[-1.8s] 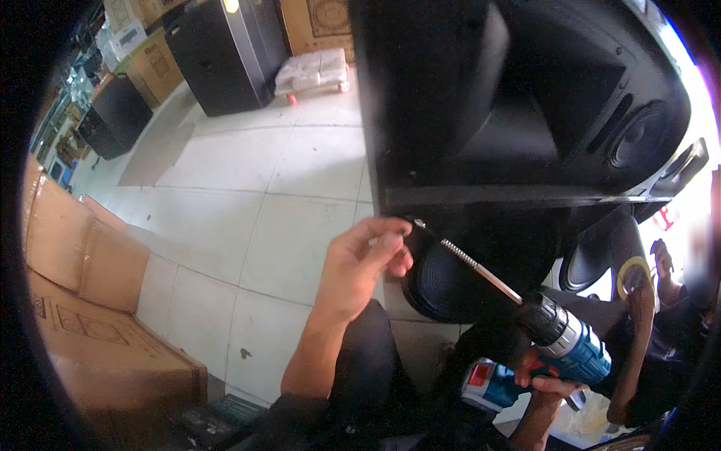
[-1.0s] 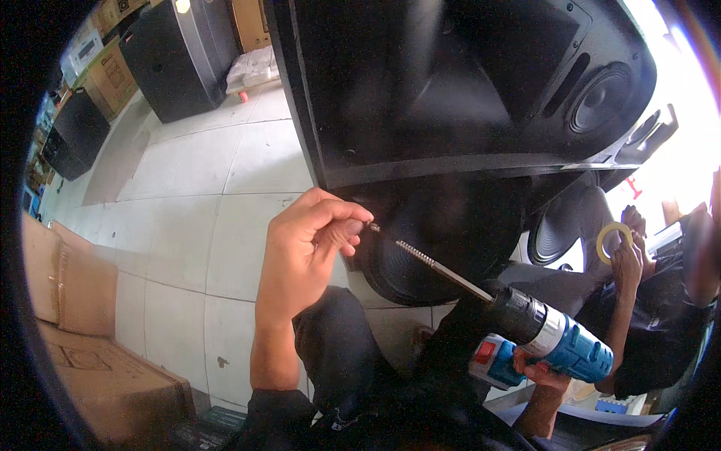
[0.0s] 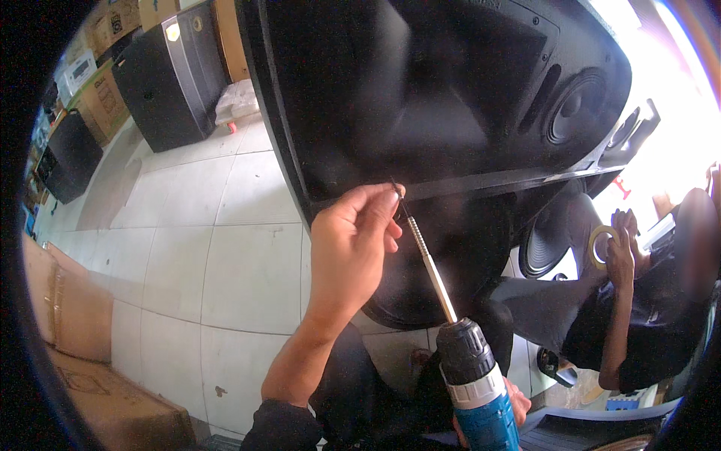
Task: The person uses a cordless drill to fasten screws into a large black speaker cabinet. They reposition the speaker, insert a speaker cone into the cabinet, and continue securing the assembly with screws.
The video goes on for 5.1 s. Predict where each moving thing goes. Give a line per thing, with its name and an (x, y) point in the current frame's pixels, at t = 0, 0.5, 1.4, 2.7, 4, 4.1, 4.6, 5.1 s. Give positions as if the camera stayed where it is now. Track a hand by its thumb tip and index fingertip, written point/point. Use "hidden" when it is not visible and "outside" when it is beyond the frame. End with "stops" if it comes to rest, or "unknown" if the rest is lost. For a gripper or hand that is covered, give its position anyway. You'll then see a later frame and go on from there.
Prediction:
blue cordless drill: (477, 391) (466, 394) (458, 393) (456, 390) (465, 385) (453, 385) (459, 372) (530, 390)
small black screw: (395, 187) (398, 172) (394, 170) (393, 161) (404, 167) (397, 170) (400, 173) hidden
left hand: (392, 193)/(400, 196) (394, 188)/(399, 185) (394, 186)/(397, 183) (384, 251)/(390, 249) (388, 258)/(396, 253) (382, 260)/(391, 254) (382, 250)/(390, 247) (354, 221)/(375, 205)
right hand: (455, 411)/(487, 382) (442, 414)/(471, 386) (450, 404)/(476, 377) (451, 408)/(486, 370) (460, 399)/(484, 365) (455, 403)/(478, 366) (472, 385)/(485, 365) (495, 411)/(504, 387)

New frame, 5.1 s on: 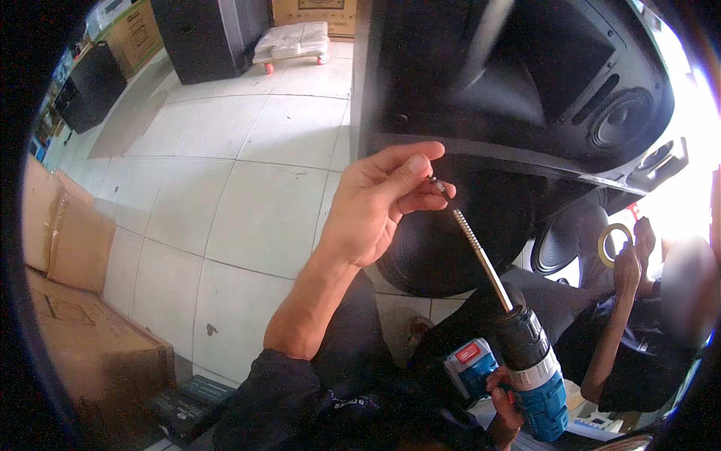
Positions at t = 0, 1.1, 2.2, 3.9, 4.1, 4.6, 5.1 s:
blue cordless drill: (532, 372) (506, 358) (500, 362) (499, 353) (493, 355) (477, 356) (485, 350)
small black screw: (433, 179) (463, 113) (456, 108) (457, 90) (446, 92) (430, 91) (445, 101)
left hand: (417, 157)/(436, 149) (447, 111)/(466, 112) (445, 111)/(465, 106) (393, 123)/(368, 122) (385, 124)/(359, 126) (368, 129)/(344, 131) (355, 143)/(337, 152)
right hand: (496, 388)/(507, 365) (477, 383)/(495, 356) (472, 372)/(504, 342) (473, 366)/(505, 333) (467, 355)/(497, 323) (459, 353)/(488, 321) (493, 370)/(503, 347)

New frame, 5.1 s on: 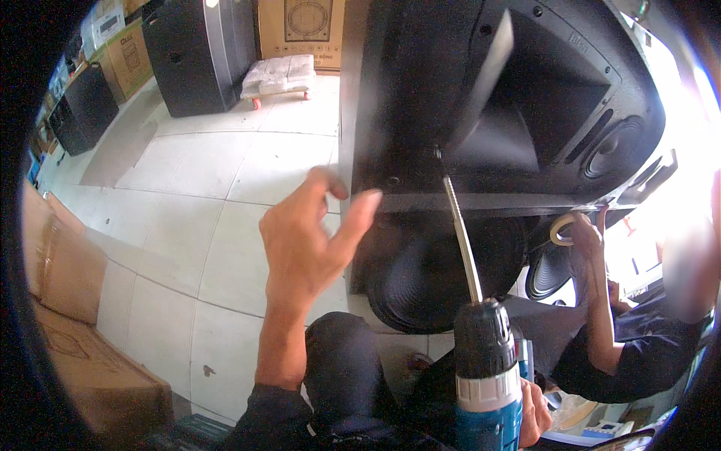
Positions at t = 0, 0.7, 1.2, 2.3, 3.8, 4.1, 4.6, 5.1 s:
blue cordless drill: (489, 389) (497, 393) (559, 388) (559, 353) (541, 361) (545, 364) (538, 339) (564, 391)
small black screw: hidden (354, 211) (418, 164) (446, 58) (462, 17) (468, 20) (476, 17) (476, 17)
left hand: (346, 197)/(328, 206) (357, 225)/(347, 203) (440, 145)/(443, 117) (451, 54)/(483, 49) (364, 90)/(343, 42) (368, 90)/(344, 41) (384, 105)/(336, 53) (406, 35)/(359, 4)
right hand: (498, 406)/(507, 384) (532, 416)/(534, 444) (498, 430)/(507, 395) (526, 400)/(512, 365) (527, 400)/(514, 360) (535, 403)/(523, 362) (549, 405)/(536, 358) (576, 421)/(562, 376)

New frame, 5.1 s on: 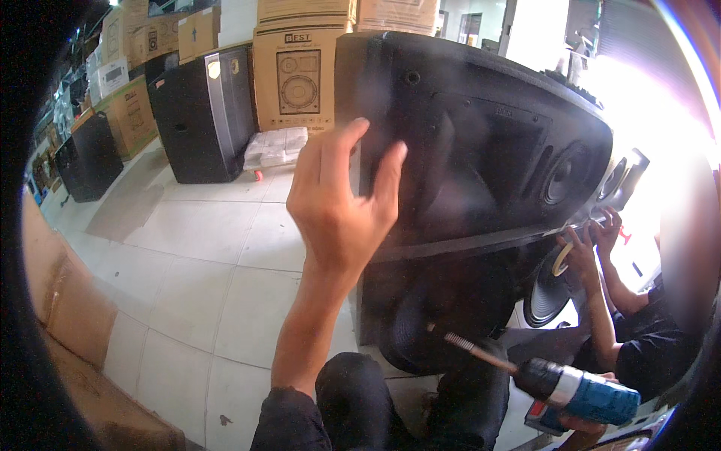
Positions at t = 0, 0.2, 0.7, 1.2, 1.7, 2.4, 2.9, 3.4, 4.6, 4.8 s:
blue cordless drill: (567, 389) (523, 408) (499, 415) (511, 392) (516, 391) (516, 394) (519, 391) (483, 409) (486, 411) (521, 389)
left hand: (393, 144)/(365, 130) (316, 93)/(310, 106) (570, 404)/(563, 393) (570, 395)/(574, 380) (549, 383)/(544, 376) (492, 415)/(526, 396) (527, 363)/(518, 376) (471, 379)/(428, 382) (480, 385)/(497, 360) (521, 370)/(548, 356)
right hand: (584, 410)/(563, 379) (569, 429)/(540, 398) (501, 442)/(496, 434) (499, 440)/(488, 434) (495, 441)/(480, 433) (495, 442)/(489, 434) (496, 445)/(486, 437) (493, 436)/(483, 432) (501, 441)/(486, 437) (506, 440)/(488, 438)

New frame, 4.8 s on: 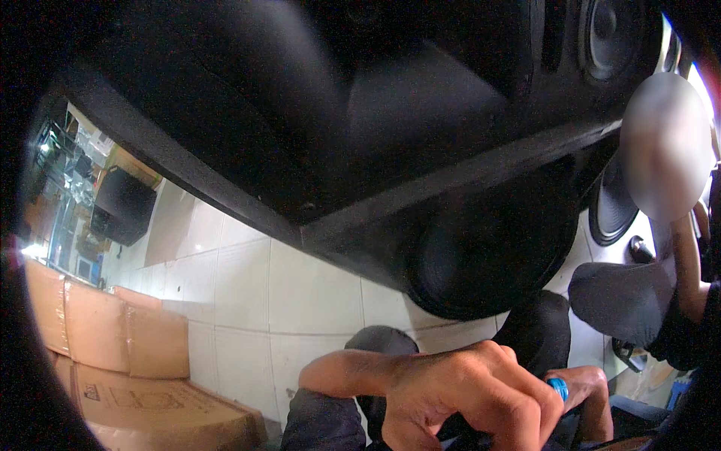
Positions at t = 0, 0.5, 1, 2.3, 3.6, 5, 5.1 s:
blue cordless drill: (557, 390) (510, 419) (515, 408) (583, 386) (568, 376) stops
left hand: outside (332, 262)/(310, 224) (438, 422)/(445, 413) (502, 371)/(546, 372) (308, 249)/(279, 242) (297, 212)/(280, 203) (334, 204)/(307, 190)
right hand: (543, 428)/(529, 417) (559, 424)/(541, 413) (536, 440)/(533, 424) (575, 410)/(586, 388) (607, 253)/(624, 226) (474, 151)/(471, 135) (562, 177)/(562, 162)

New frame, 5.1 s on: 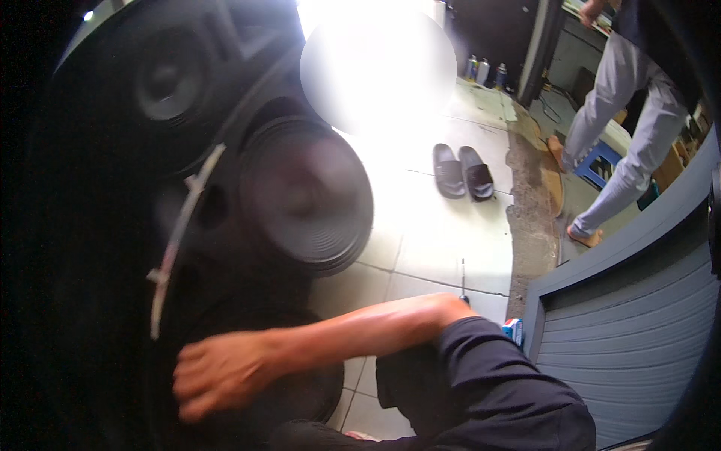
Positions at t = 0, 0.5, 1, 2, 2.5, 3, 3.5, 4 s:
blue cordless drill: (475, 309) (489, 331) (472, 255) (468, 121) (475, 78) (475, 78) (475, 78) hidden
left hand: outside (339, 315)/(325, 310) (356, 315)/(345, 313) (408, 136)/(404, 133) (405, 150)/(394, 145) (426, 148)/(417, 142) (417, 165)/(407, 165) (412, 169)/(403, 168)
right hand: (209, 410)/(198, 406) (454, 326)/(479, 311) (463, 260)/(470, 255) (452, 194)/(460, 171) (458, 206)/(460, 188) (384, 97)/(379, 84) (364, 120)/(367, 119) (348, 112)/(349, 114)

